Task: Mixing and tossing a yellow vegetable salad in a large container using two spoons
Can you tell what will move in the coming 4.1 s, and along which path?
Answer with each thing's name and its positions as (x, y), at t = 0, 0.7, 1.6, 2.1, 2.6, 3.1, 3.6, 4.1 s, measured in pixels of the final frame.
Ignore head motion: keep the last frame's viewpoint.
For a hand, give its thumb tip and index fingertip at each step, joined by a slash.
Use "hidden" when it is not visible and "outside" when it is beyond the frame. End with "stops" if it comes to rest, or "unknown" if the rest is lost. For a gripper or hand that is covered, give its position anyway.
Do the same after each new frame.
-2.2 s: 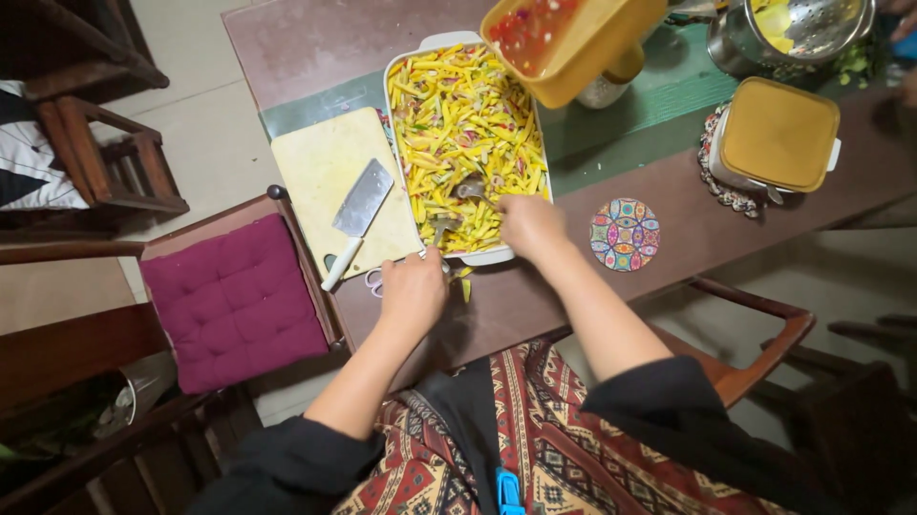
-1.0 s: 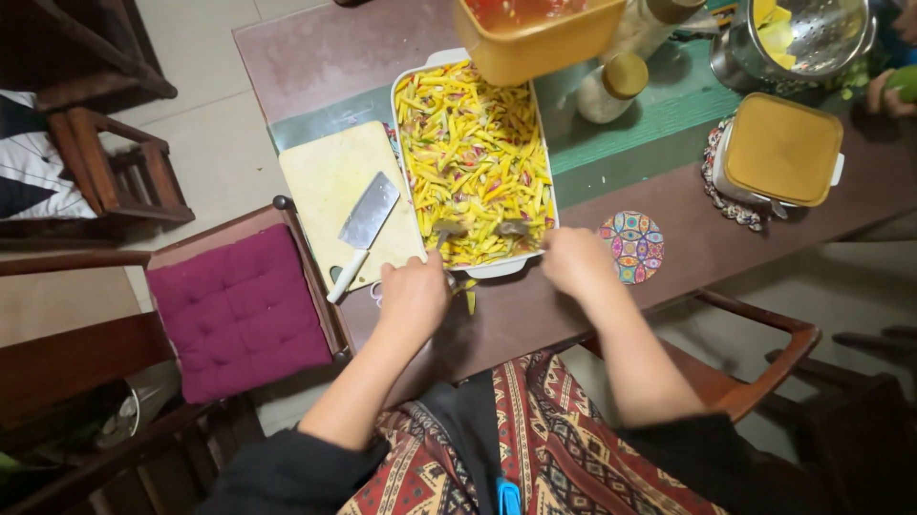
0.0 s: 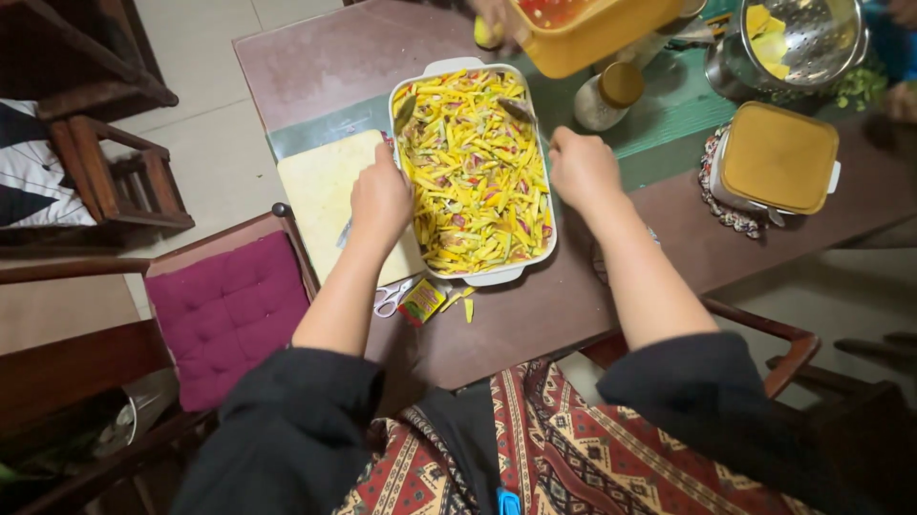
metal serving spoon: (401, 120) (408, 160) (442, 202) (448, 202) (427, 166) (448, 177) (424, 161) (436, 191)
large metal spoon: (524, 119) (521, 169) (501, 182) (493, 188) (478, 165) (481, 177) (468, 154) (474, 181)
left hand: (394, 173)/(392, 158) (407, 180)/(413, 175) (436, 251)/(434, 230) (441, 249)/(436, 223) (431, 216)/(421, 198) (435, 224)/(428, 207) (420, 209)/(415, 197) (432, 235)/(430, 217)
right hand: (554, 155)/(554, 153) (533, 186)/(530, 183) (525, 228)/(526, 224) (517, 227)/(518, 220) (487, 218)/(493, 197) (491, 207)/(492, 206) (482, 180)/(480, 188) (482, 204)/(480, 217)

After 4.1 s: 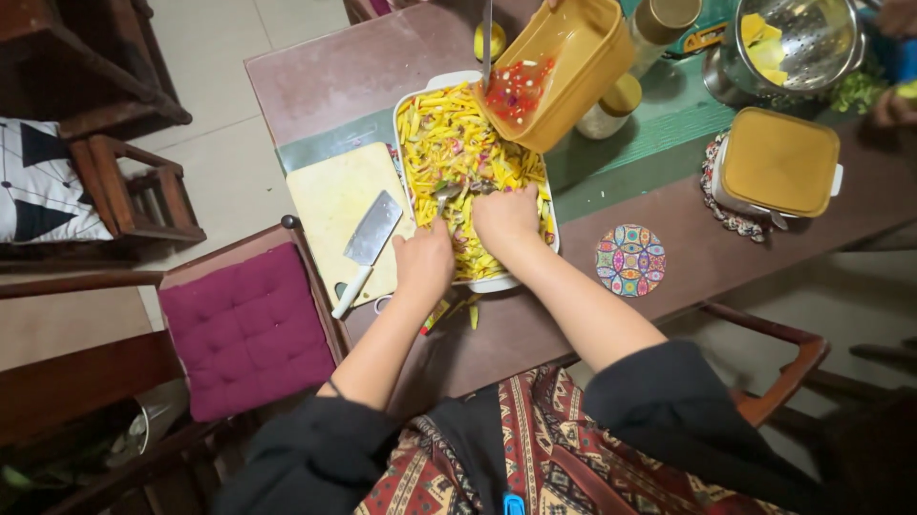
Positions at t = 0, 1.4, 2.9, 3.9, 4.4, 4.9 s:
metal serving spoon: (443, 197) (413, 226) (430, 164) (431, 185) (428, 172) (426, 165)
large metal spoon: (480, 187) (456, 188) (505, 221) (490, 205) (455, 183) (448, 145)
left hand: (439, 241)/(437, 224) (419, 294)/(407, 257) (434, 219)/(427, 214) (502, 254)/(508, 259) (456, 229)/(468, 240) (441, 208)/(444, 208)
right hand: (488, 210)/(486, 223) (479, 227)/(486, 207) (534, 249)/(527, 238) (509, 264)/(500, 235) (556, 140)/(621, 117) (533, 94)/(632, 71)

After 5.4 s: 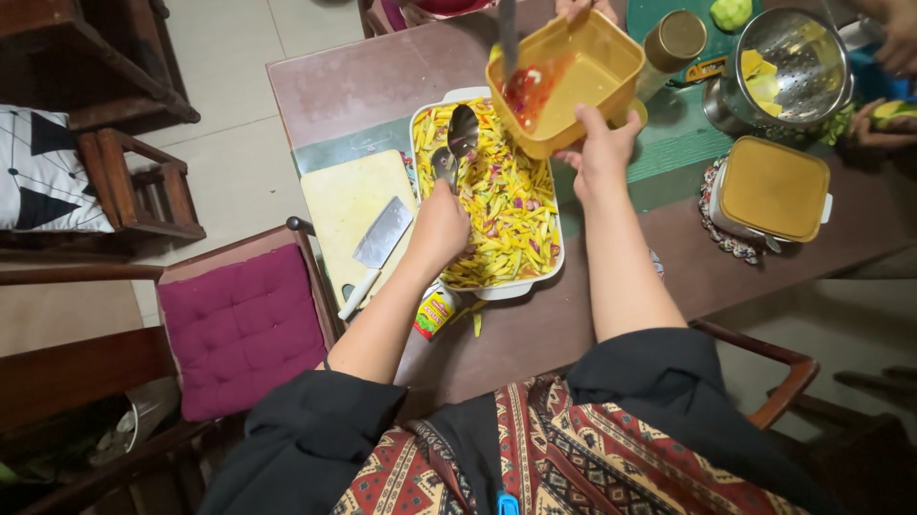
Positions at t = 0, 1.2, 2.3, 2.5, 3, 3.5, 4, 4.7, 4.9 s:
metal serving spoon: (443, 170) (447, 180) (446, 171) (455, 164) (425, 142) (439, 156) (465, 207) (440, 174) (436, 170)
large metal spoon: (460, 143) (548, 164) (517, 189) (512, 221) (542, 143) (530, 175) (515, 206) (490, 184) (511, 169)
open yellow tub of chili dressing: (566, 83) (588, 56) stops
left hand: (458, 204)/(455, 203) (455, 246)/(441, 236) (430, 216)/(429, 215) (441, 225)/(435, 204) (425, 200)/(411, 176) (428, 188)/(430, 177) (451, 267)/(449, 237) (435, 223)/(434, 214) (429, 223)/(425, 212)
right hand: (578, 103)/(633, 109) (555, 221)/(548, 214) (556, 223)/(537, 208) (541, 260)/(530, 247) (582, 181)/(568, 164) (549, 189)/(539, 183) (537, 258)/(531, 229) (516, 218)/(509, 208) (557, 192)/(542, 179)

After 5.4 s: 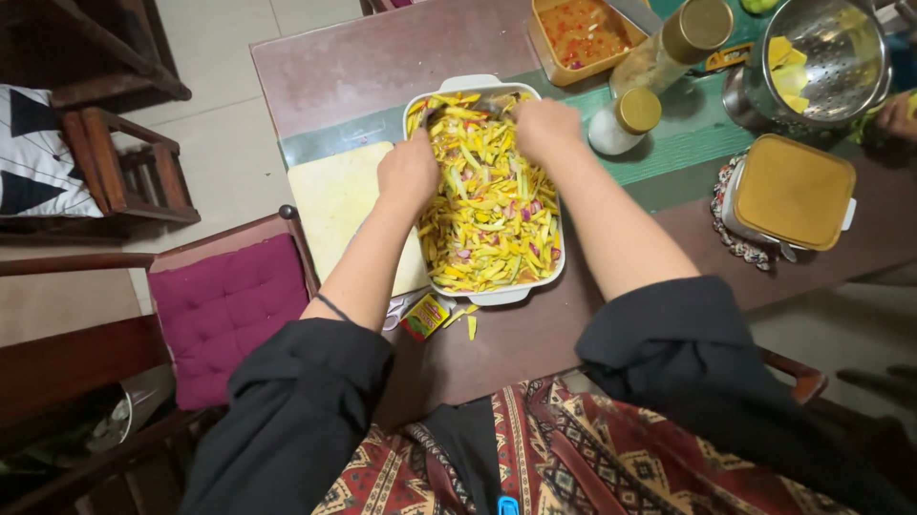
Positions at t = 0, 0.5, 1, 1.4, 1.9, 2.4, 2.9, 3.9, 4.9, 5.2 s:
metal serving spoon: (426, 117) (450, 188) (442, 189) (457, 203) (460, 244) (459, 276) (446, 238) (424, 239) (454, 253) (458, 268)
large metal spoon: (499, 110) (513, 185) (525, 190) (510, 202) (514, 233) (527, 273) (539, 245) (448, 244) (488, 246) (487, 243)
left hand: (423, 155)/(423, 152) (441, 234)/(440, 222) (440, 244)/(431, 232) (456, 245)/(445, 226) (453, 292)/(448, 269) (449, 325)/(444, 309) (433, 307)/(427, 274) (411, 288)/(414, 272) (439, 312)/(437, 294) (441, 329)/(442, 311)
right hand: (523, 127)/(519, 131) (530, 226)/(533, 226) (556, 231)/(544, 216) (530, 236)/(521, 225) (534, 273)/(525, 254) (560, 307)/(548, 294) (573, 279)/(563, 273) (477, 292)/(468, 273) (519, 281)/(507, 272) (523, 277)/(514, 269)

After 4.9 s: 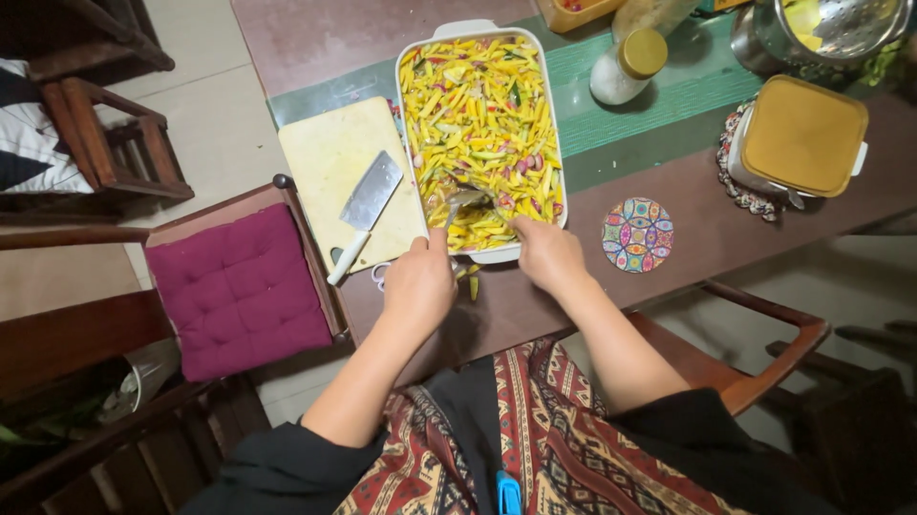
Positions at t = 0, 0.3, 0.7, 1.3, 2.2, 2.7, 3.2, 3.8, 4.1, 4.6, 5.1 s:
metal serving spoon: (456, 206) (460, 218) (456, 207) (465, 227) (435, 200) (459, 193) (462, 205) (447, 247) (440, 247) (465, 208) (435, 203)
large metal spoon: (490, 200) (489, 196) (500, 208) (509, 219) (549, 168) (542, 181) (526, 190) (545, 228) (545, 217) (517, 198) (513, 201)
left hand: (442, 267)/(439, 248) (444, 282)/(444, 263) (449, 260)/(454, 237) (443, 278)/(443, 261) (433, 262)/(429, 249) (438, 233)/(440, 227) (450, 253)/(448, 242) (449, 263)/(442, 257) (432, 253)/(434, 248) (453, 269)/(451, 257) (419, 265)/(417, 251)
right hand: (523, 235)/(510, 228) (527, 230)/(517, 223) (533, 244)/(524, 236) (543, 247)/(535, 242) (569, 209)/(565, 199) (564, 220)/(555, 211) (552, 226)/(542, 217) (558, 243)/(551, 235) (556, 235)/(553, 225) (532, 230)/(524, 219) (545, 243)/(537, 232)

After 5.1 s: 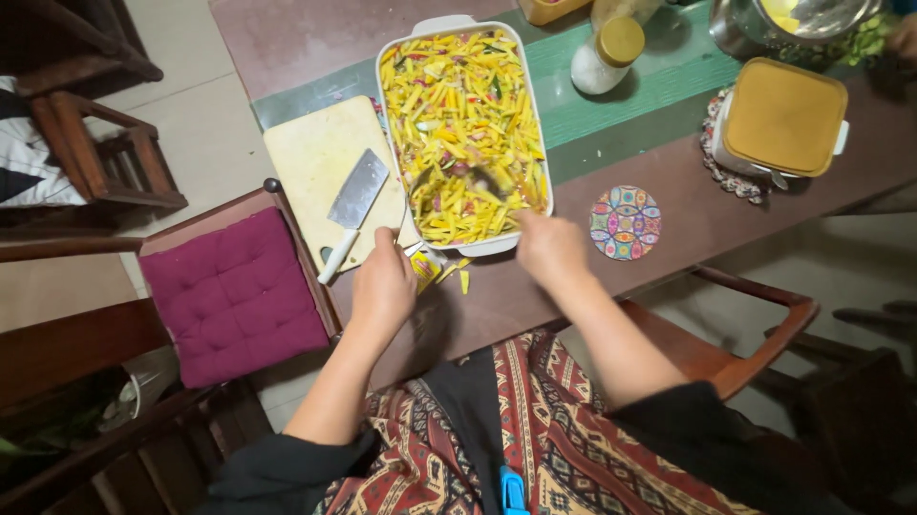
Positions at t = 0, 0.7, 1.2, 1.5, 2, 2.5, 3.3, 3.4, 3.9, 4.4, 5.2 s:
metal serving spoon: (413, 192) (390, 126) (393, 104) (395, 118) (431, 165) (429, 159) (392, 58) (402, 54) (428, 109) (420, 122) (432, 169)
large metal spoon: (494, 189) (522, 125) (522, 136) (508, 137) (487, 152) (485, 142) (496, 36) (487, 41) (478, 109) (474, 115) (528, 164)
left hand: (399, 254)/(398, 241) (378, 180)/(377, 179) (401, 144)/(400, 139) (393, 148)/(396, 147) (429, 228)/(428, 216) (426, 207)/(424, 203) (393, 100)/(393, 88) (404, 93)/(401, 92) (427, 163)/(423, 152) (418, 169)/(415, 155) (425, 228)/(419, 212)
right hand: (527, 229)/(519, 219) (558, 161)/(557, 160) (528, 146)/(524, 143) (519, 153)/(515, 144) (513, 200)/(505, 185) (525, 187)/(519, 179) (531, 62)/(530, 62) (516, 77)/(512, 64) (490, 154)/(496, 158) (491, 162)/(491, 153) (559, 191)/(550, 190)

